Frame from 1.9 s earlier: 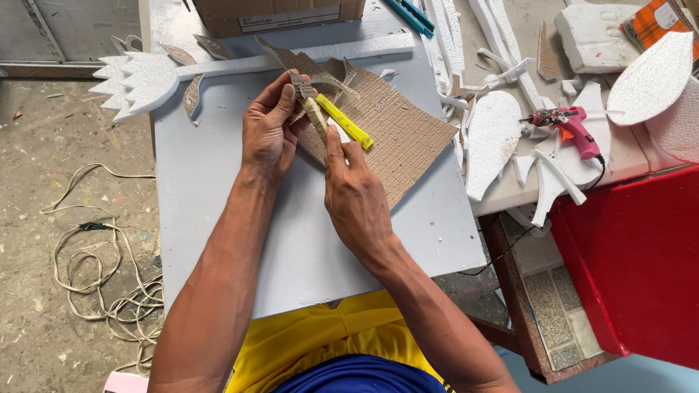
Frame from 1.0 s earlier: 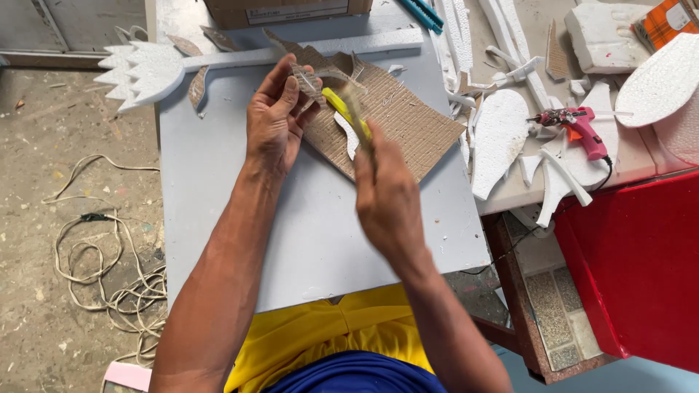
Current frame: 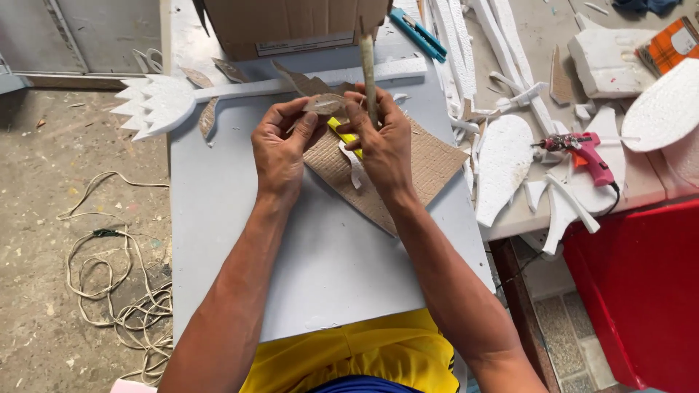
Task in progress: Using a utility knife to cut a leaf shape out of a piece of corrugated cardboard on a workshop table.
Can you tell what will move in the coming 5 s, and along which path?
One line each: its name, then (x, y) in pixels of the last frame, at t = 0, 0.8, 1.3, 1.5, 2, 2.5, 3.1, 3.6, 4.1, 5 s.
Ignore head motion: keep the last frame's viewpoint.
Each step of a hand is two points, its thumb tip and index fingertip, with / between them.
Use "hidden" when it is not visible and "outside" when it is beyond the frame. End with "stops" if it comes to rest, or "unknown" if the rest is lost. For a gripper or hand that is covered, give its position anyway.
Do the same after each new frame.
craft knife with tape-wrapped handle: (369, 79) (328, 129) (320, 134) (320, 133) (330, 131) (320, 135) (328, 151) (328, 160) (343, 165) (323, 172)
small cardboard leaf cutout: (325, 104) (301, 91) (304, 93) (305, 95) (302, 93) (306, 96) (323, 101) (321, 110) (310, 119) (312, 125)
left hand: (315, 111)/(309, 99) (298, 108)/(290, 105) (300, 110)/(294, 109) (300, 111)/(296, 111) (295, 109)/(292, 111) (301, 110)/(301, 112) (314, 122)/(316, 129) (311, 133)/(311, 139) (297, 136)/(297, 143) (303, 143)/(300, 148)
right hand: (347, 102)/(353, 88) (337, 156)/(329, 133) (325, 158)/(323, 139) (327, 159)/(325, 138) (337, 161)/(337, 137) (327, 161)/(327, 133) (330, 189)/(337, 156) (332, 197)/(335, 166) (345, 206)/(349, 175) (336, 202)/(326, 188)

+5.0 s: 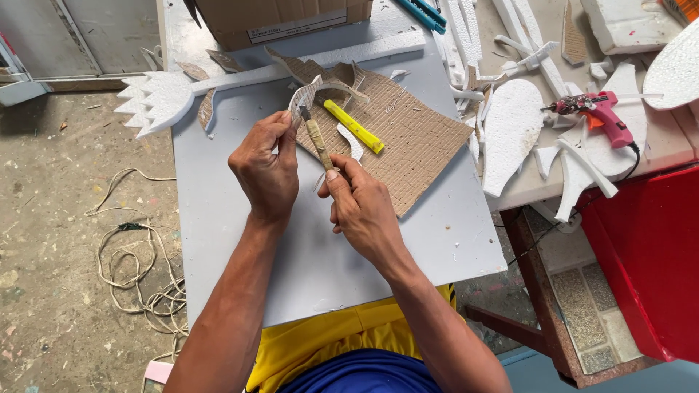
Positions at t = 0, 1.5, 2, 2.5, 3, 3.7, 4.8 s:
craft knife with tape-wrapped handle: (318, 144) (317, 147) (316, 145) (332, 143) (389, 104) (332, 153) (329, 161)
small cardboard leaf cutout: (304, 97) (301, 97) (301, 97) (296, 97) (352, 141) (310, 128) (314, 127)
left hand: (296, 117)/(293, 122) (290, 118)/(288, 119) (291, 118)/(290, 121) (283, 118)/(285, 117) (348, 163)/(337, 145) (306, 126)/(304, 121) (309, 129)/(306, 120)
right hand: (331, 173)/(322, 161) (329, 176)/(322, 164) (328, 175)/(322, 161) (340, 172)/(329, 159) (368, 124)/(377, 111) (344, 179)/(342, 162) (338, 186)/(337, 166)

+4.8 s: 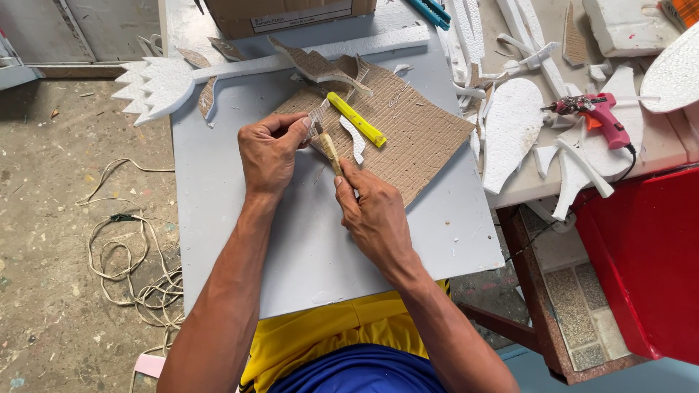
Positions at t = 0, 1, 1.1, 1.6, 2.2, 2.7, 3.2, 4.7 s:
craft knife with tape-wrapped handle: (331, 153) (322, 150) (323, 152) (336, 149) (377, 118) (370, 122) (369, 126) (336, 154)
small cardboard leaf cutout: (316, 118) (314, 116) (314, 116) (312, 119) (356, 134) (346, 132) (330, 126) (320, 121)
left hand: (311, 120)/(309, 111) (305, 121)/(305, 113) (306, 121)/(307, 113) (301, 120)/(302, 113) (342, 140)/(343, 134) (334, 136)/(335, 131) (322, 128)/(322, 123) (311, 122)/(311, 113)
right hand: (340, 178)/(338, 158) (326, 181)/(328, 157) (328, 183)/(328, 159) (341, 182)/(343, 158) (345, 139)/(357, 136) (347, 142)/(353, 142) (342, 159)/(355, 143) (340, 178)/(339, 160)

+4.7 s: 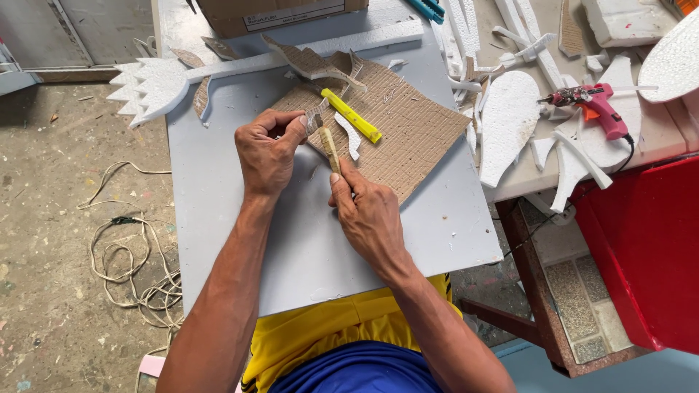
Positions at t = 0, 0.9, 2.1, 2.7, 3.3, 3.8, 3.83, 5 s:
craft knife with tape-wrapped handle: (331, 151) (323, 149) (357, 103) (356, 99) (339, 126) (325, 152) stops
small cardboard leaf cutout: (315, 118) (309, 115) (323, 133) (325, 129) (294, 113) (299, 117) stops
left hand: (305, 119)/(305, 110) (301, 118)/(301, 110) (311, 121)/(321, 122) (327, 137)/(326, 102) (289, 104)/(291, 101) (296, 106)/(297, 102) stops
right hand: (335, 175)/(334, 157) (332, 179)/(329, 154) (340, 126)/(355, 109) (339, 122)/(351, 123) (349, 154)/(341, 147) (339, 180)/(337, 155) (339, 180)/(337, 155) (336, 178)/(330, 153)

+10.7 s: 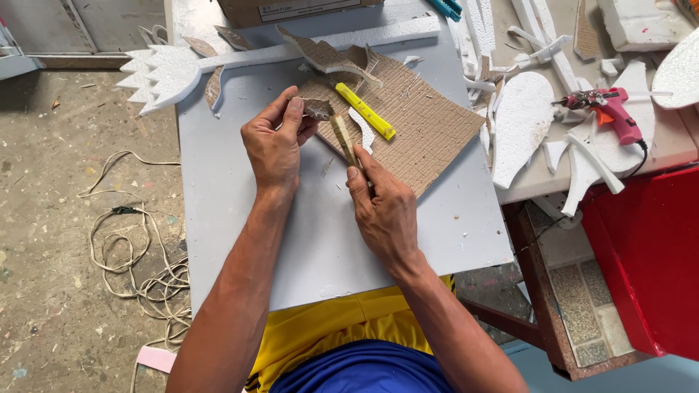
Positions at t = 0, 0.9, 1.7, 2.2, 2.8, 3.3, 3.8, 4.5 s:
craft knife with tape-wrapped handle: (344, 140) (334, 143) (332, 142) (331, 143) (336, 143) (386, 97) (368, 53) (365, 56)
small cardboard leaf cutout: (315, 108) (318, 111) (319, 111) (320, 112) (320, 112) (306, 114) (325, 87) (323, 93)
left hand: (300, 100)/(296, 90) (307, 101)/(303, 93) (308, 100)/(304, 93) (310, 102)/(306, 94) (307, 100)/(303, 92) (292, 97)/(287, 75) (305, 95)/(302, 84) (302, 93)/(301, 90)
right hand: (354, 168)/(355, 143) (344, 169)/(342, 143) (344, 174)/(343, 150) (343, 175)/(340, 151) (345, 175)/(345, 150) (377, 128)/(389, 109) (352, 75)/(356, 86) (349, 79)/(350, 90)

